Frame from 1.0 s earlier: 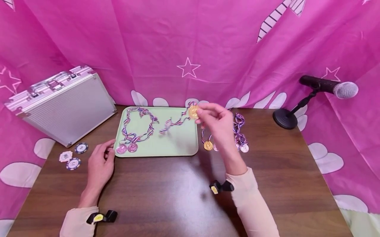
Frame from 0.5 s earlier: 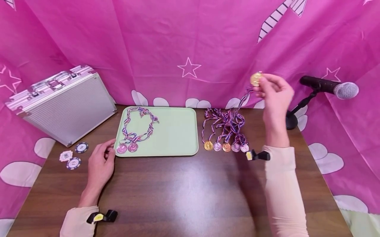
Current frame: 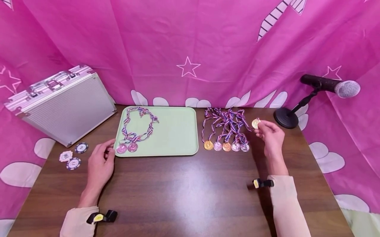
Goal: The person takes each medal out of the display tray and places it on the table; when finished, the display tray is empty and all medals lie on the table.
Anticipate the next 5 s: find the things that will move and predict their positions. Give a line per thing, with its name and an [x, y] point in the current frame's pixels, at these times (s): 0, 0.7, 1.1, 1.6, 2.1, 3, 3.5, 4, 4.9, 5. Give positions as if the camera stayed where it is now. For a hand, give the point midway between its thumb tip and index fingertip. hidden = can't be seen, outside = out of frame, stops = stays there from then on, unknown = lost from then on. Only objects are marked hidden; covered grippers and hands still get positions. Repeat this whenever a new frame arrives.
bronze medal with striped ribbon: [256, 124] [254, 146] stops
silver medal with striped ribbon: [132, 147] [132, 147] [132, 147] [132, 147] [132, 147] [132, 147] [132, 147] [132, 147] [157, 148] [159, 147]
right hand: [251, 121] [248, 143] [248, 144] [249, 141] [222, 144] [160, 149] [138, 147] [128, 145] [152, 145] [154, 144]

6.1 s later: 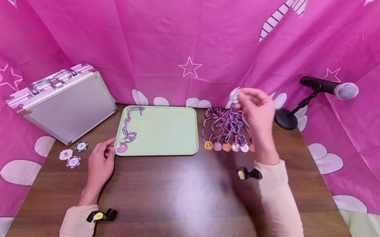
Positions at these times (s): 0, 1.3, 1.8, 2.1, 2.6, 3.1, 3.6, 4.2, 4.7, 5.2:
silver medal with striped ribbon: [235, 96] [260, 146] stops
silver medal with striped ribbon: [122, 147] [122, 147] [122, 147] [122, 147] [122, 147] [122, 147] [122, 147] [122, 147] [121, 147] [139, 147]
right hand: [232, 94] [255, 143] [255, 143] [256, 142] [229, 143] [188, 150] [152, 156] [127, 150] [125, 148] [138, 147]

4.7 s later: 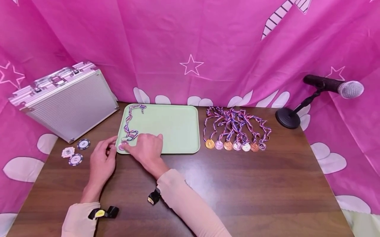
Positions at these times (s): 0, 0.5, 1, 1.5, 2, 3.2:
silver medal with striped ribbon: [123, 145] [141, 146] [165, 141] [167, 141] [182, 125] [272, 127]
right hand: [127, 146] [139, 145] [160, 138] [162, 138] [179, 120] [267, 125]

